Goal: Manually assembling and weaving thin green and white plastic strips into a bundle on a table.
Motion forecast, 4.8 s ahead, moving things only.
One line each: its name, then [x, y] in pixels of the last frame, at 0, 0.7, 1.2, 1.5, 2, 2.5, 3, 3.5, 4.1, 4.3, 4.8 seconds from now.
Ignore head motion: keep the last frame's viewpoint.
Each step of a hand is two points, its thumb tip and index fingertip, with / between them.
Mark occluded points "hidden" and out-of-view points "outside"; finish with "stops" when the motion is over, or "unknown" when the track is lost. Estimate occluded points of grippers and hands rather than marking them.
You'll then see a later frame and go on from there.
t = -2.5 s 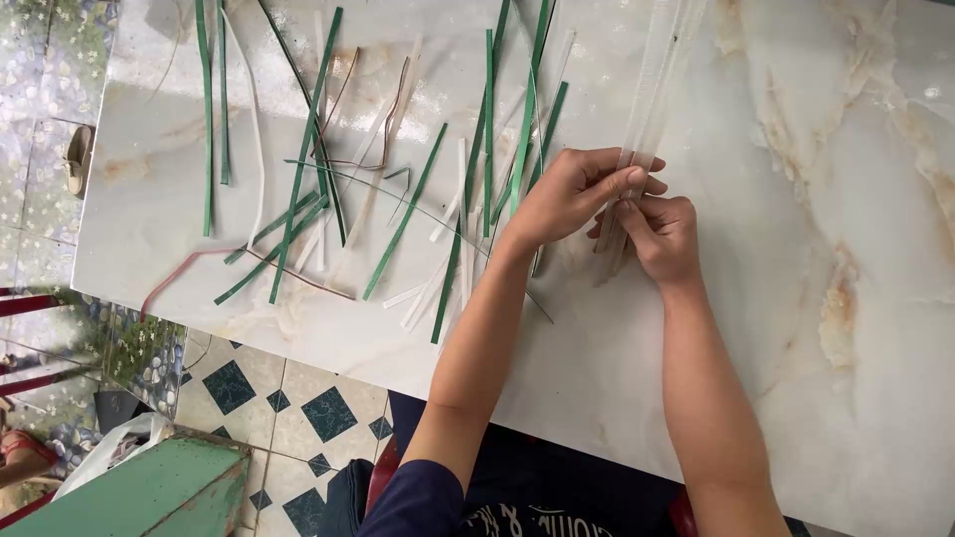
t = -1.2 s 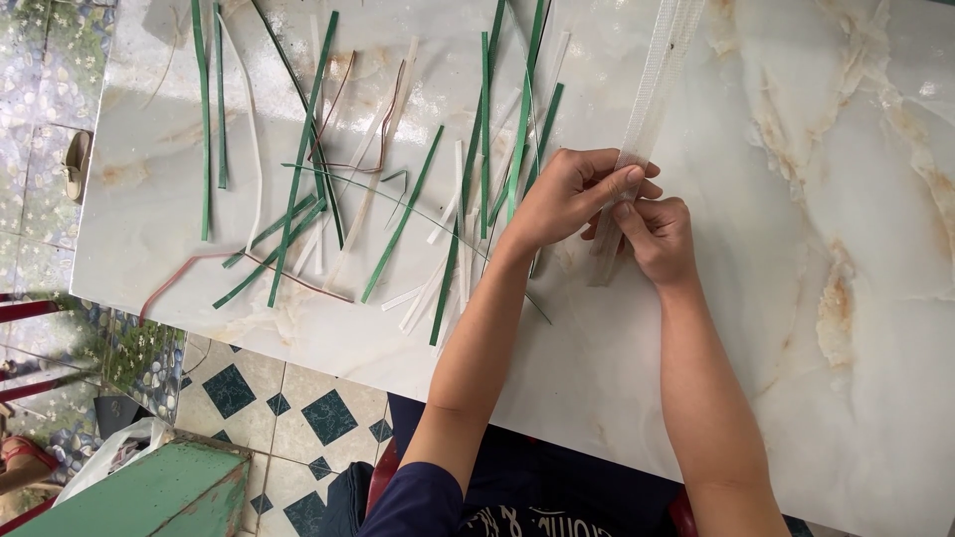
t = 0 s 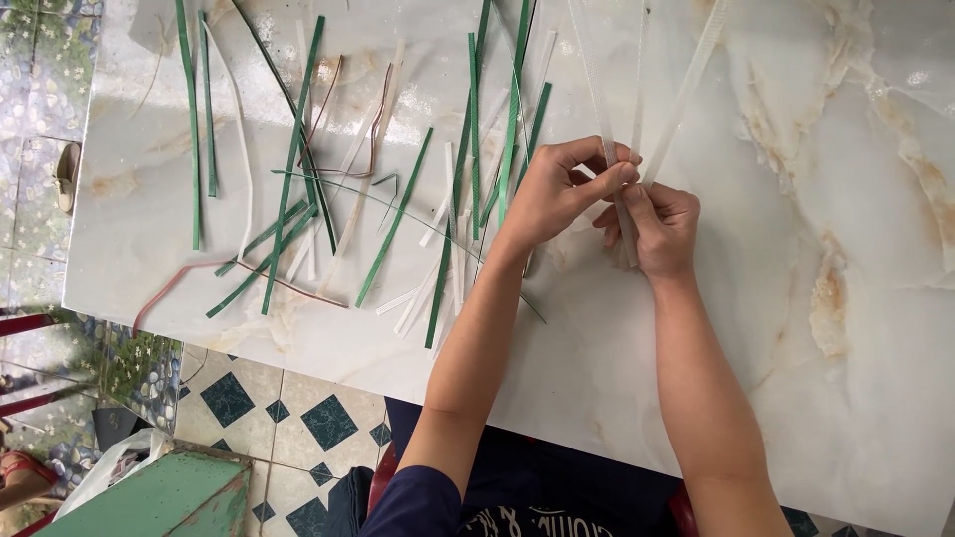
bundle of translucent white plastic strips: [631, 119] [634, 120] [622, 118] [625, 118] [655, 90] [671, 99] [697, 150] [695, 132] [665, 112] [655, 119] [671, 116]
left hand: [632, 170]/[634, 164] [630, 165]/[632, 169] [623, 152]/[626, 164] [631, 159]/[635, 162] [644, 171]/[633, 164] [650, 171]/[652, 162] [670, 209]/[665, 201] [672, 198]/[665, 187] [630, 169]/[634, 156] [627, 176]/[632, 156] [638, 181]/[644, 154]
right hand: [632, 186]/[607, 201] [628, 185]/[606, 204] [664, 176]/[622, 188] [662, 174]/[635, 165] [635, 185]/[631, 178] [638, 189]/[637, 180] [654, 226]/[653, 212] [658, 208]/[651, 191] [646, 186]/[635, 171] [641, 184]/[628, 171] [644, 190]/[639, 169]

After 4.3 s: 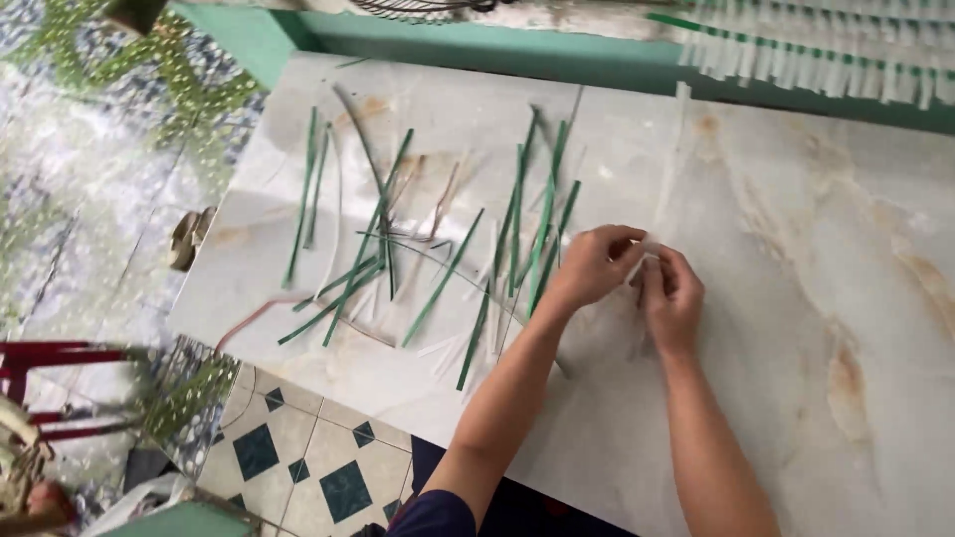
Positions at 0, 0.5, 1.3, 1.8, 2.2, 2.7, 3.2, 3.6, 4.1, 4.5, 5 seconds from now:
right hand: [653, 260]/[642, 249] [655, 263]/[650, 247] [658, 254]/[657, 244] [659, 259]/[653, 244] [667, 258]/[663, 241] [675, 255]/[677, 237] [662, 260]/[662, 238] [649, 266]/[659, 233] [650, 263]/[652, 238] [659, 259]/[656, 249] [657, 255]/[663, 252]

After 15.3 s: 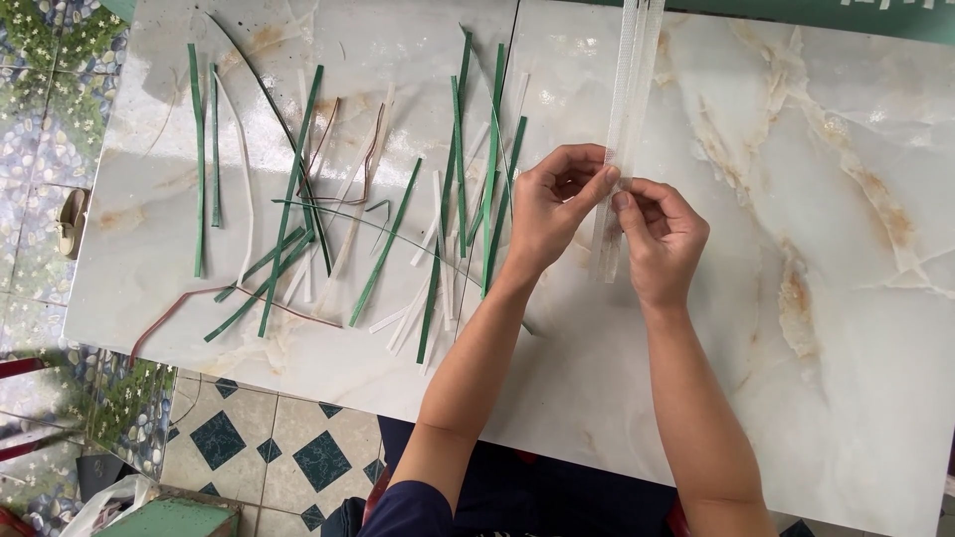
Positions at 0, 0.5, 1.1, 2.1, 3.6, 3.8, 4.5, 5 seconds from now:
bundle of translucent white plastic strips: [627, 119] [623, 120] [623, 118] [623, 102] hidden hidden [643, 99] [638, 102]
left hand: [617, 172]/[609, 155] [615, 172]/[608, 154] [617, 171]/[607, 153] [616, 184]/[606, 178] [609, 287]/[629, 280] [634, 230]/[632, 238] [619, 193]/[621, 179] [618, 182]/[612, 179]
right hand: [618, 190]/[618, 186] [617, 191]/[617, 186] [618, 191]/[617, 186] [595, 207]/[592, 213] [705, 170]/[662, 186] [699, 162]/[670, 187] [617, 170]/[618, 168] [622, 160]/[617, 177]

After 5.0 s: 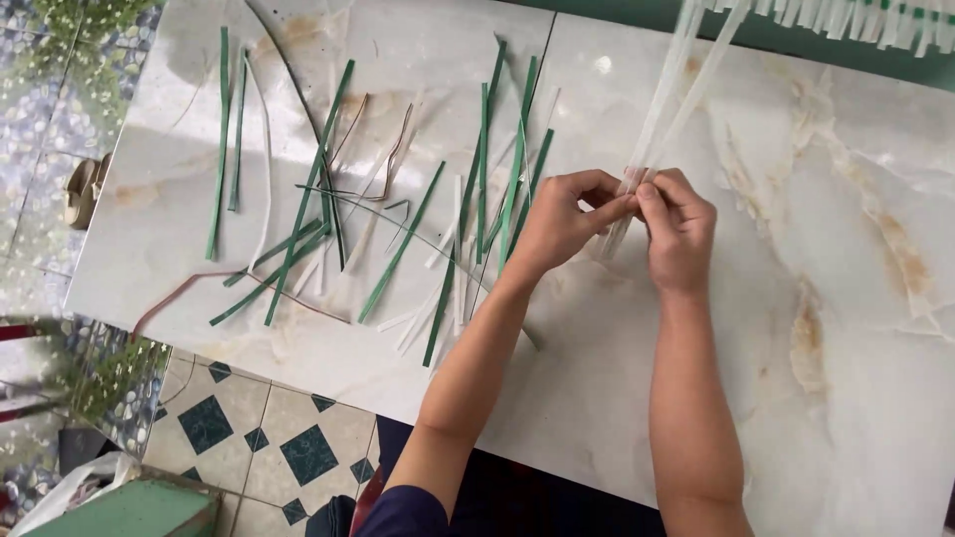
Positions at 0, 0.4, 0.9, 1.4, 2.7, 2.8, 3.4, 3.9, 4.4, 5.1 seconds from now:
bundle of translucent white plastic strips: [662, 127] [673, 128] [686, 131] [691, 135] [704, 105] [704, 102] [730, 108] [747, 123] [785, 109] [717, 114]
left hand: [637, 203]/[631, 199] [641, 226]/[630, 214] [650, 225]/[648, 220] [649, 228]/[642, 227] [646, 244]/[642, 234] [644, 244]/[640, 234] [648, 253]/[640, 251] [653, 262]/[650, 247] [653, 263]/[644, 258] [667, 231]/[662, 255]
right hand: [642, 182]/[635, 197] [648, 192]/[644, 204] [656, 200]/[656, 210] [655, 205]/[659, 217] [657, 212]/[652, 218] [656, 212]/[653, 227] [666, 203]/[663, 210] [658, 205]/[653, 204] [665, 203]/[661, 209] [666, 192]/[650, 182]

